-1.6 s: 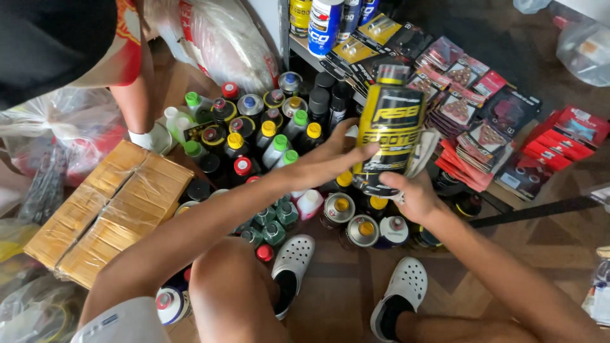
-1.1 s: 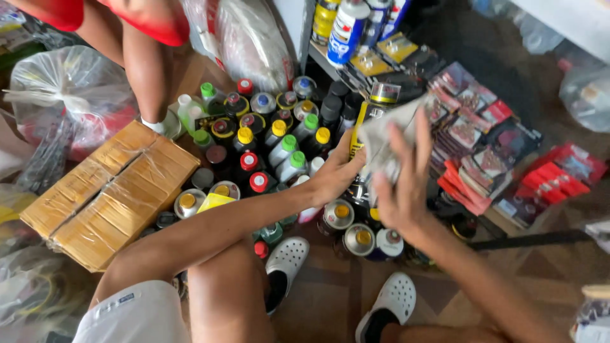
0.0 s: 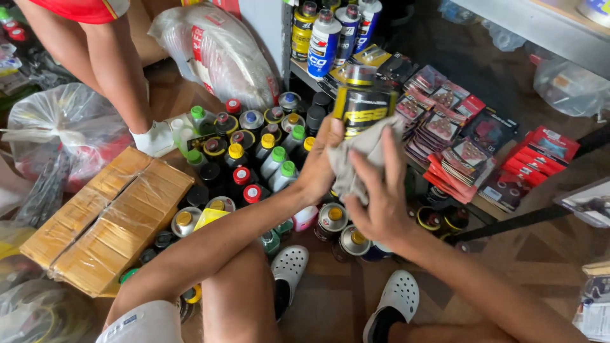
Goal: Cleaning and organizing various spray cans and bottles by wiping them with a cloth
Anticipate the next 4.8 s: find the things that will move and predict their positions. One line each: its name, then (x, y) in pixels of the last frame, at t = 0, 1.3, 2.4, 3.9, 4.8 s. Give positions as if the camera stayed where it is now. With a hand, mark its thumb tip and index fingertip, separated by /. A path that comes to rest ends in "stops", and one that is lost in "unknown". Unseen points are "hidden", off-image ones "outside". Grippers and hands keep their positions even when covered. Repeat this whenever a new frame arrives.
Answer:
grey wiping cloth: (362, 157) (403, 182) (443, 161) (425, 172) (456, 159)
yellow and black oil can: (364, 119) (381, 138) (394, 152) (386, 154) (396, 184)
left hand: (345, 120)/(357, 107) (390, 149)/(376, 112) (398, 210)/(397, 132) (387, 196)/(379, 138) (390, 228)/(399, 179)
right hand: (345, 185)/(348, 150) (359, 200)/(373, 165) (386, 183)/(419, 133) (387, 177)/(411, 140) (411, 185)/(411, 142)

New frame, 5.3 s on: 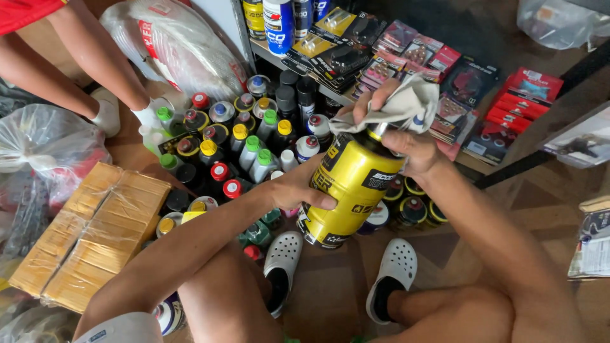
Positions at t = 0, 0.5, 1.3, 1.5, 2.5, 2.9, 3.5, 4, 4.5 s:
grey wiping cloth: (400, 107) (404, 132) (366, 169) (337, 198) (376, 161) (364, 173) (387, 140) (359, 140) (362, 152)
yellow and black oil can: (351, 186) (348, 188) (331, 123) (332, 123) (340, 135) (331, 145) (333, 130) (300, 89) (323, 134)
left hand: (337, 208)/(357, 174) (332, 218)/(353, 176) (353, 169)/(326, 115) (351, 171)/(322, 110) (355, 183)/(327, 113) (354, 199)/(329, 125) (352, 179)/(339, 125) (327, 133)/(294, 74) (334, 170)/(318, 120)
right hand: (384, 145)/(376, 111) (365, 152)/(371, 133) (347, 170)/(341, 158) (363, 157)/(343, 167) (337, 183)/(357, 151) (335, 194)/(354, 156) (348, 156)/(364, 117) (363, 118)/(361, 109) (350, 169)/(367, 146)

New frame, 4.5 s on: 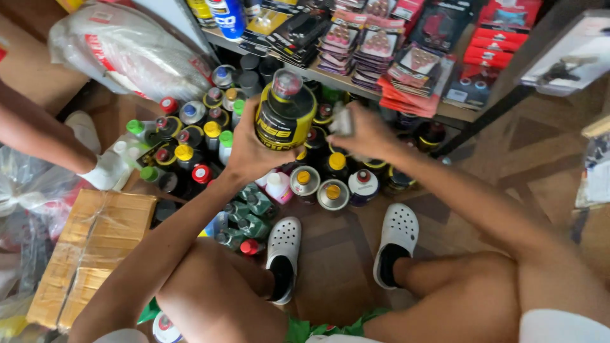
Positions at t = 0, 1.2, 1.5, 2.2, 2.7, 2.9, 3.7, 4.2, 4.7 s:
grey wiping cloth: (341, 122) (335, 168) stops
yellow and black oil can: (284, 112) (356, 130) (368, 132) (384, 132) (380, 134) (380, 132) hidden hidden hidden
left hand: (305, 148)/(275, 98) (305, 190)/(311, 157) (297, 216)/(300, 185) (282, 200)/(280, 178) (282, 196)/(276, 177) (282, 195)/(273, 178) (276, 201)/(276, 180) (271, 203)/(268, 182) (249, 209)/(249, 182)
right hand: (329, 143)/(343, 115) (369, 149)/(349, 121) (384, 148)/(358, 123) (397, 145)/(382, 116) (377, 144)/(389, 124) (375, 143)/(392, 132) (361, 137)/(345, 108) (368, 138)/(346, 119) (374, 130)/(347, 121)

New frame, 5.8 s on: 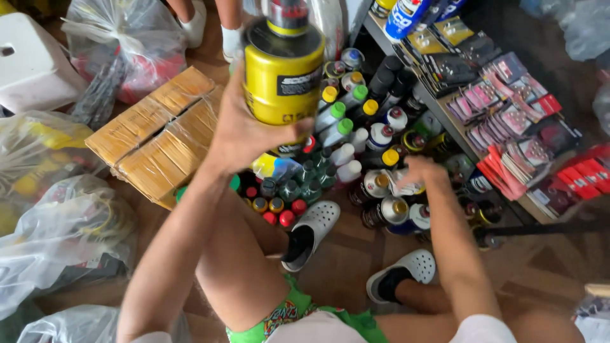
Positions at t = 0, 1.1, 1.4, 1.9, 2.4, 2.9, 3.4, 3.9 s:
grey wiping cloth: (405, 183) (423, 168) (430, 156) (473, 146) (438, 183) (429, 174) (453, 168) (448, 174)
yellow and black oil can: (282, 76) (424, 142) (439, 136) (468, 143) (452, 144) (437, 134) (442, 146) (421, 160)
left hand: (308, 128)/(285, 58) (428, 144)/(412, 117) (455, 137)/(414, 116) (496, 166)/(462, 118) (461, 152)/(434, 109) (451, 144)/(415, 118) (459, 164)/(435, 122) (439, 161)/(406, 137)
right hand: (401, 191)/(407, 163) (436, 180)/(435, 151) (449, 178)/(484, 144) (486, 155)/(503, 135) (440, 189)/(460, 170) (448, 181)/(464, 154) (459, 170)/(472, 152) (463, 174)/(454, 166)

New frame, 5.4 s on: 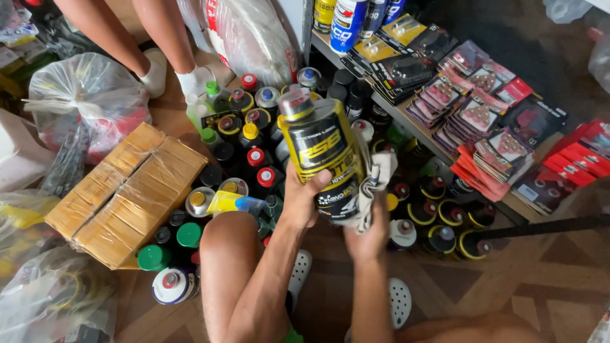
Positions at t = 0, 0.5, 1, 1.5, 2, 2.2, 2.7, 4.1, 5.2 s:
grey wiping cloth: (374, 186) (412, 183) (408, 152) (392, 150) (408, 133) (425, 179) (439, 194) (415, 190) (398, 175)
yellow and black oil can: (322, 154) (346, 161) (369, 174) (355, 181) (343, 121) (386, 142) (425, 152) (404, 163) hidden
left hand: (331, 174)/(324, 146) (363, 200)/(335, 136) (377, 219)/(366, 157) (367, 222)/(357, 156) (362, 158)/(332, 109) (389, 176)/(372, 119) (410, 179)/(419, 112) (335, 170)/(337, 146) (356, 179)/(355, 162)
right hand: (379, 194)/(372, 172) (396, 195)/(434, 181) (409, 172)/(402, 137) (382, 162)/(391, 135) (395, 124)/(401, 116) (403, 168)/(409, 128) (414, 168)/(430, 133) (403, 172)/(408, 162) (382, 165)/(384, 140)

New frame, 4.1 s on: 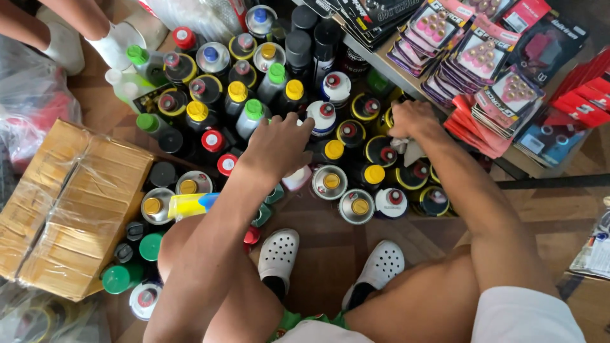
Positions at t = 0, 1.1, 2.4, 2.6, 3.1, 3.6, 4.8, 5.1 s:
grey wiping cloth: (408, 149) (387, 134) (403, 148) (428, 184) (501, 295) (410, 256) (410, 241) (418, 194)
yellow and black oil can: (366, 107) (364, 106) (369, 103) (377, 125) (427, 192) (398, 171) (394, 195) (377, 201)
left hand: (307, 156)/(306, 123) (335, 162)/(332, 138) (327, 153)/(332, 95) (352, 172)/(356, 87) (407, 239)/(418, 170) (434, 211)/(380, 151) (390, 216)/(382, 172) (394, 225)/(370, 170)
right hand: (393, 130)/(397, 114) (367, 125)/(367, 91) (382, 126)/(383, 82) (396, 151)/(402, 91) (465, 259)/(449, 160) (406, 268)/(442, 230) (401, 245)/(436, 217) (427, 211)/(431, 181)

